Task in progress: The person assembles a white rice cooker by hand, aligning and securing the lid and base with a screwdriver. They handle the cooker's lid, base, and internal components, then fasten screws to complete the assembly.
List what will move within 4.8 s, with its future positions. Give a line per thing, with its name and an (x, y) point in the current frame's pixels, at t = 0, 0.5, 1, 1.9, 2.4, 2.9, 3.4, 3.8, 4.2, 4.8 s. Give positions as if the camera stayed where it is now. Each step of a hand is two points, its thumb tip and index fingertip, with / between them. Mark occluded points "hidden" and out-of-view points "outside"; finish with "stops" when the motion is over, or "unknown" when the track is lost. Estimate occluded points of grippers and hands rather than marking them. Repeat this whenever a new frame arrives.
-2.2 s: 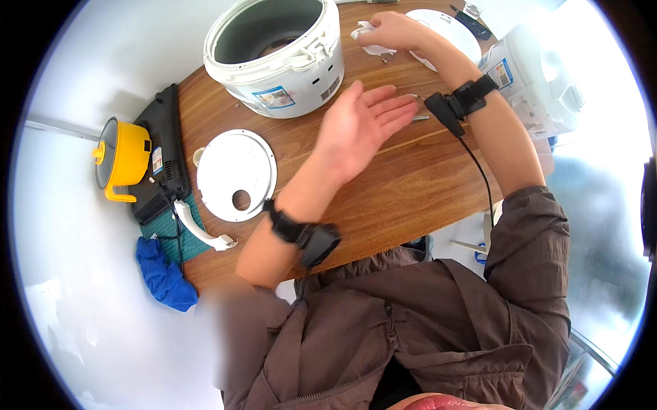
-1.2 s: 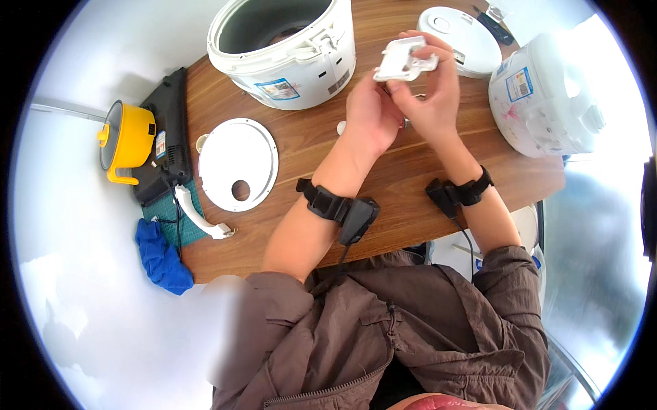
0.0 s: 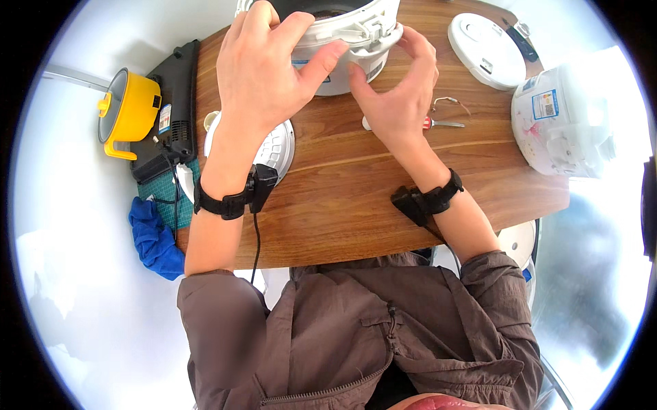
white plastic hinge cover: (377, 45) (370, 48) (362, 38) (359, 38) (353, 46) stops
flag-pattern screwdriver: (423, 123) (423, 123) (423, 123) (423, 123) (423, 123) (423, 123) (398, 122) (472, 94) (455, 116) (444, 128)
left hand: (344, 49)/(311, 23) (358, 59)/(322, 21) (355, 49)/(321, 22) (352, 53)/(320, 29) (305, 44)/(295, 29) (334, 114)/(343, 96) (330, 104)/(343, 103) (329, 104)/(343, 109) (318, 85)/(338, 87) (328, 77)/(348, 78)
right hand: (351, 68)/(401, 30) (359, 64)/(391, 25) (392, 38)/outside (394, 35)/(376, 0) (397, 16)/outside (454, 91)/(458, 86) (393, 131)/(380, 104) (473, 97)/(506, 60) (451, 136)/(498, 109) (442, 156)/(484, 127)

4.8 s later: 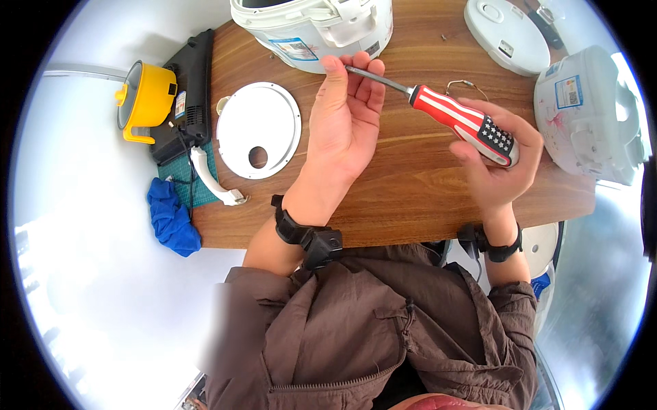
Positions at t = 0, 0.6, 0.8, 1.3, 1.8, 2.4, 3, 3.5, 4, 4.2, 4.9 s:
white rice cooker body: (312, 20) (312, 20) (312, 20) (312, 20) (318, 23) (311, 5) (309, 5) (317, 3) (314, 4) (318, 4) (320, 4)
white plastic hinge cover: (349, 26) (349, 26) (349, 26) (349, 26) (337, 20) (345, 19) (346, 17) (344, 16) (341, 14) (346, 13) (336, 13)
flag-pattern screwdriver: (441, 109) (438, 99) (432, 95) (425, 89) (425, 90) (445, 79) (452, 77) (446, 71) (441, 69) (449, 68) (427, 69)
small metal screw: (345, 67) (367, 27) (363, 24) (353, 21) (352, 21) (360, 19) (374, 18) (365, 14) (362, 14) (365, 12) (351, 12)
left hand: (323, 60)/(347, 59) (355, 29)/(378, 22) (354, 29)/(376, 18) (376, 40)/(393, 36) (335, 27)/outside (343, 26)/(319, 5) (344, 21)/(315, 3) (349, 18)/outside (345, 18)/outside stops
right hand: (447, 142)/(494, 110) (441, 137)/(473, 113) (437, 132)/(466, 108) (430, 128)/(456, 102) (428, 139)/(470, 105) (469, 126)/(501, 102) (491, 115)/(508, 92) (489, 103)/(505, 82) (481, 100)/(489, 81) (476, 92)/(499, 72) (444, 96)/(444, 74)

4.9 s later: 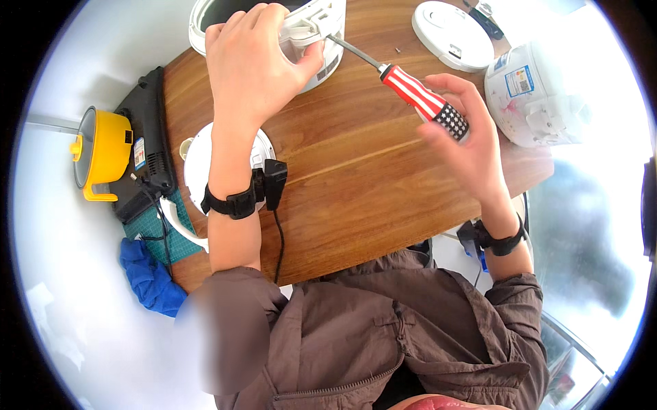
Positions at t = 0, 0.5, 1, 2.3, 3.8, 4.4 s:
white rice cooker body: (285, 29) (280, 24) (277, 18) (292, 23) (298, 33) (298, 33)
white plastic hinge cover: (307, 38) (305, 35) (302, 34) outside stops
flag-pattern screwdriver: (406, 87) (402, 88) (400, 86) (353, 102) stops
round metal inner lid plate: (224, 167) (224, 167) (224, 167) (224, 167) (226, 168) (199, 18)
left hand: (317, 41)/(291, 22) (314, 43)/(288, 27) (315, 43)/(288, 19) (236, 47)/(238, 23) (173, 162)/(180, 163) (118, 94)/(131, 75)
right hand: (426, 110)/(418, 88) (415, 110)/(407, 78) (418, 99)/(392, 87) (364, 110)/(349, 89) (372, 100)/(369, 83) (370, 104)/(371, 87)

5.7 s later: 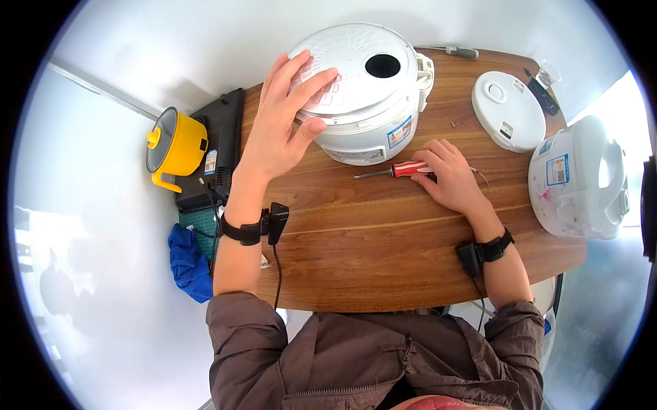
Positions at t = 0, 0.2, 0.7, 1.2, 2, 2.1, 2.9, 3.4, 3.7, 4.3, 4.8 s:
round metal inner lid plate: (350, 70) (351, 66) (351, 74) (338, 54) (345, 72) stops
left hand: (332, 124)/(333, 75) (327, 121)/(332, 71) (329, 123)/(328, 79) (279, 18)/(278, 23) (317, 31)/(317, 23) (316, 31)/(316, 23) (351, 116)/(358, 107) (343, 122)/(349, 108) (367, 123)/(366, 107) (366, 120)/(370, 105) (365, 117)/(368, 104)

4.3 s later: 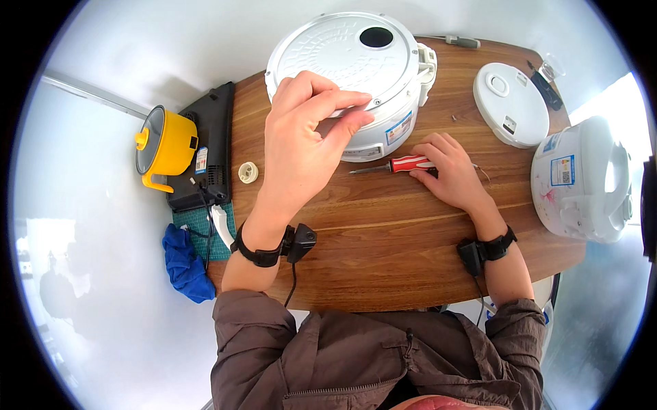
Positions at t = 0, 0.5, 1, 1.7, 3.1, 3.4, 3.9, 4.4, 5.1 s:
flag-pattern screwdriver: (403, 164) (403, 164) (403, 165) (403, 165) (410, 160) (413, 157) (405, 161) (390, 86) (417, 79)
small metal screw: (278, 213) (278, 213) (278, 213) (278, 213) hidden (276, 208) (249, 191) (150, 125) (219, 94)
left hand: (361, 117)/(365, 100) (361, 113)/(364, 99) (362, 115)/(364, 101) (349, 77)/(352, 48) (284, 206)/(277, 197) (282, 205)/(280, 200) (240, 162)/(240, 160) (201, 122)/(208, 85) (272, 95)/(249, 82)
right hand: (416, 172)/(419, 155) (417, 171)/(418, 154) (416, 172)/(419, 155) (415, 172)/(417, 156) (422, 167)/(423, 149) (423, 166)/(425, 149) (410, 172)/(413, 151) (399, 110)/(410, 66) (441, 99)/(449, 60)

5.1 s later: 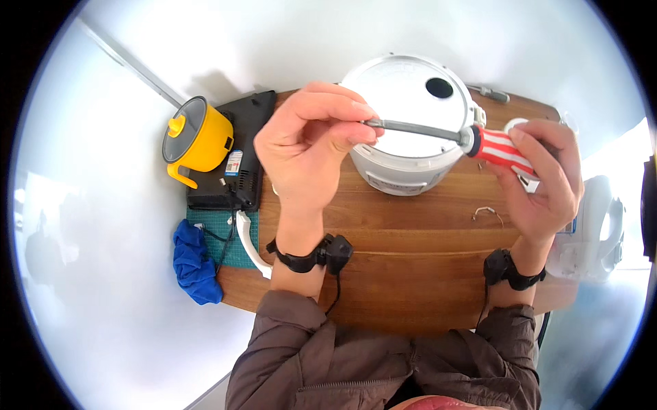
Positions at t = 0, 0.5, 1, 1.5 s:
flag-pattern screwdriver: (480, 142) (498, 153) (418, 78) (385, 46)
small metal screw: (364, 122) (390, 132) hidden hidden
left hand: (374, 129)/(360, 111) (377, 129)/(381, 118) (363, 116)/(367, 107) (357, 105)/(358, 90)
right hand: (492, 160)/(511, 136) (517, 188)/(562, 147) (476, 60)/outside outside

